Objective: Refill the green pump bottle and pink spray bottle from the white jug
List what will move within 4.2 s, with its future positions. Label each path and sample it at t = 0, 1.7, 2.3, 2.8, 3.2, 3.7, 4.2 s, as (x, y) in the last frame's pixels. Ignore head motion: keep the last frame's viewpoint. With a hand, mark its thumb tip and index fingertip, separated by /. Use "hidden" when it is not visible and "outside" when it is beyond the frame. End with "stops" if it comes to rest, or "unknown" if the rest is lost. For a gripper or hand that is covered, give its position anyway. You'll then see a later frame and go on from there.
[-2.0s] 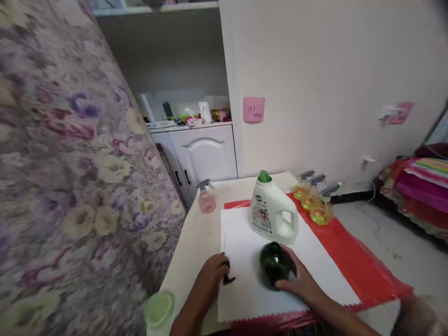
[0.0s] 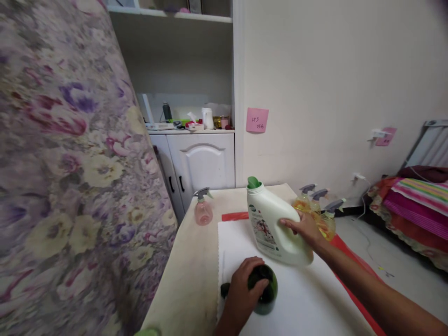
white jug with green spout: (275, 227) (363, 282) (356, 278) stops
right hand: (281, 220)/(285, 221) (345, 275)/(320, 242) (340, 276)/(311, 244) stops

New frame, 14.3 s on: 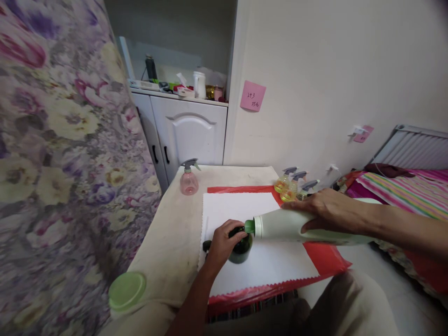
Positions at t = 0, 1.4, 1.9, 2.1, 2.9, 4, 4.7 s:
dark green round bottle: (240, 246) (239, 247) (239, 246) (240, 245) (240, 244) (240, 241) (253, 245)
white jug with green spout: (311, 225) (311, 225) (311, 226) (314, 230) (290, 208) (256, 193) (256, 193)
left hand: (245, 233)/(247, 228) (245, 233)/(246, 228) (245, 233)/(247, 228) (245, 233)/(247, 228) (244, 235)/(246, 228) (242, 237)/(243, 226) (224, 228)/(230, 224)
right hand: (301, 225)/(283, 209) (301, 225)/(283, 209) (302, 226)/(284, 208) (303, 229)/(286, 208) (298, 197)/(295, 184) (262, 243)/(267, 221) (248, 261)/(257, 229)

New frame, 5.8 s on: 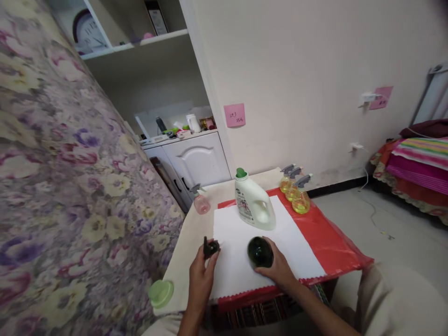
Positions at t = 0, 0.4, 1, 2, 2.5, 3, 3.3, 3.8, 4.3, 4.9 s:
dark green round bottle: (260, 253) (260, 253) (263, 252) (275, 258) (269, 254) stops
black pump head with tube: (211, 247) (230, 231) (254, 236) (262, 237) (258, 234) (259, 236) stops
left hand: (215, 252)/(213, 240) (237, 236)/(233, 226) (259, 242)/(260, 238) (269, 245)/(266, 244) (265, 239)/(262, 232) (265, 244)/(263, 235) stops
right hand: (258, 268)/(264, 237) (258, 268)/(263, 236) (257, 267)/(262, 236) (277, 277)/(272, 239) (270, 272)/(267, 235) (268, 274)/(265, 237) stops

